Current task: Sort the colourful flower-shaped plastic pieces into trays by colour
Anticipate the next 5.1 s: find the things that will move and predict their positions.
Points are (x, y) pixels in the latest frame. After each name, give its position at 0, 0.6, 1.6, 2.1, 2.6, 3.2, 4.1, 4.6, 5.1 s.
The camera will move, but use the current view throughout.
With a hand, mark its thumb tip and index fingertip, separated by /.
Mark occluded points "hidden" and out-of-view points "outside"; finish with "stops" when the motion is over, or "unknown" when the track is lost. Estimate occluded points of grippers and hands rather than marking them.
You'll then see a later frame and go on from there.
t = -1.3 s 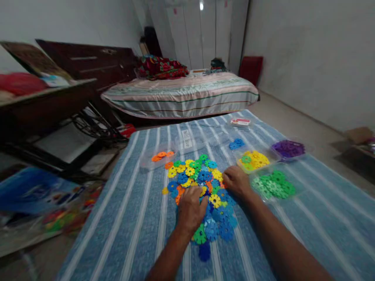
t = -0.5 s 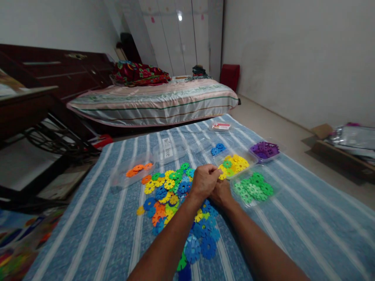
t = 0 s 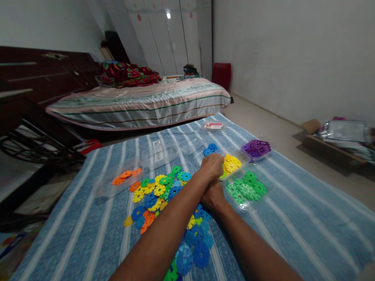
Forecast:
left hand: (218, 168)/(221, 166) (222, 167)/(220, 167) (216, 168)/(220, 165) (232, 163)/(231, 157) (184, 197)/(186, 200) (192, 212)/(191, 211) (195, 216)/(196, 212) (190, 205)/(187, 209) (209, 193)/(211, 193)
right hand: (199, 184)/(197, 177) (198, 184)/(196, 185) (197, 182)/(194, 177) (198, 183)/(196, 187) (200, 184)/(200, 190) stops

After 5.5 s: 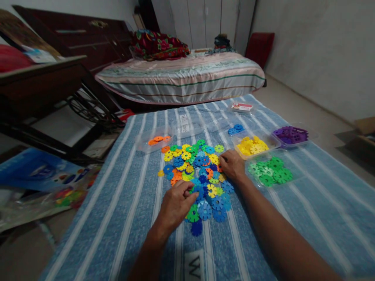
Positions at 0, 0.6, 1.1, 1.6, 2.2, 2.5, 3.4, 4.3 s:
green flower piece: hidden hidden hidden hidden (188, 192) (177, 192) hidden hidden
left hand: (196, 192)/(196, 189) (197, 193)/(200, 194) (200, 194)/(200, 191) (200, 192)/(200, 188) (190, 188)/(190, 183) (181, 189)/(183, 187) (190, 204)/(189, 196) (191, 206)/(194, 200)

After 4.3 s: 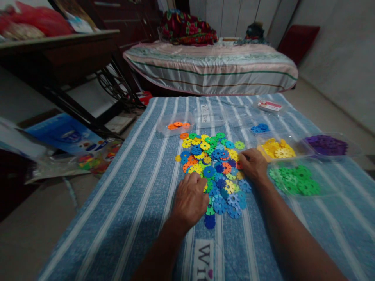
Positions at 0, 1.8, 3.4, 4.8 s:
left hand: (204, 193)/(207, 188) (251, 172)/(251, 178) (262, 174)/(263, 177) (193, 173)/(198, 173)

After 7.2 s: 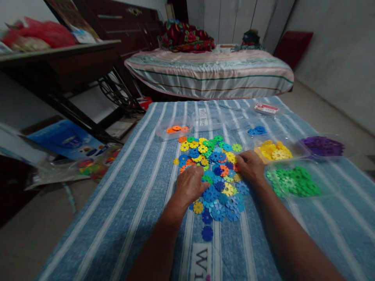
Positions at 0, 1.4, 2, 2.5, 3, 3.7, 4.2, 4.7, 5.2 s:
green flower piece: hidden hidden (217, 178) (217, 178) (217, 178) (217, 178) (217, 178) (215, 182) (237, 173)
left hand: (205, 184)/(202, 179) (245, 173)/(246, 174) (208, 182)/(212, 180) (213, 182)/(213, 177) (213, 182)/(213, 181) (213, 186)/(214, 187) (214, 187)/(213, 179) (212, 185)/(213, 182) (229, 167)/(227, 171)

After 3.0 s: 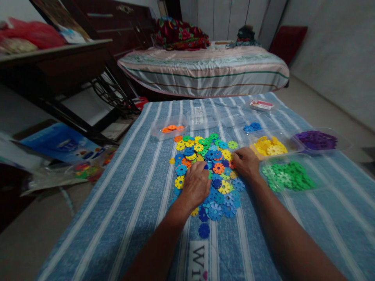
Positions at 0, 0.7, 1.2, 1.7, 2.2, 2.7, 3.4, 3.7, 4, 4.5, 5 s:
green flower piece: (210, 175) (210, 175) (210, 175) (208, 181) (228, 171) hidden hidden hidden hidden hidden hidden
left hand: (209, 180)/(210, 180) (210, 184)/(210, 186) (210, 185)/(209, 177) (208, 183)/(209, 180) (224, 165)/(222, 169) (250, 168)/(250, 172) (219, 173)/(217, 170) (229, 176)/(224, 163) (226, 175)/(223, 169) (225, 175)/(221, 170) (208, 158)/(205, 157)

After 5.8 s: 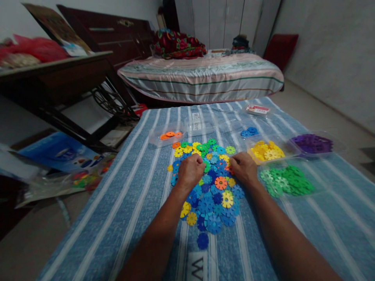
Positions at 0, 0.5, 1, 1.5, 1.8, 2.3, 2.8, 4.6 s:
green flower piece: (206, 165) (224, 166) hidden hidden hidden hidden hidden hidden
left hand: (202, 165)/(203, 166) (221, 165)/(222, 161) (242, 164)/(242, 163) (221, 182)/(218, 178) (223, 178)/(220, 169) (221, 183)/(215, 180) (224, 182)/(219, 174) (250, 161)/(252, 156)

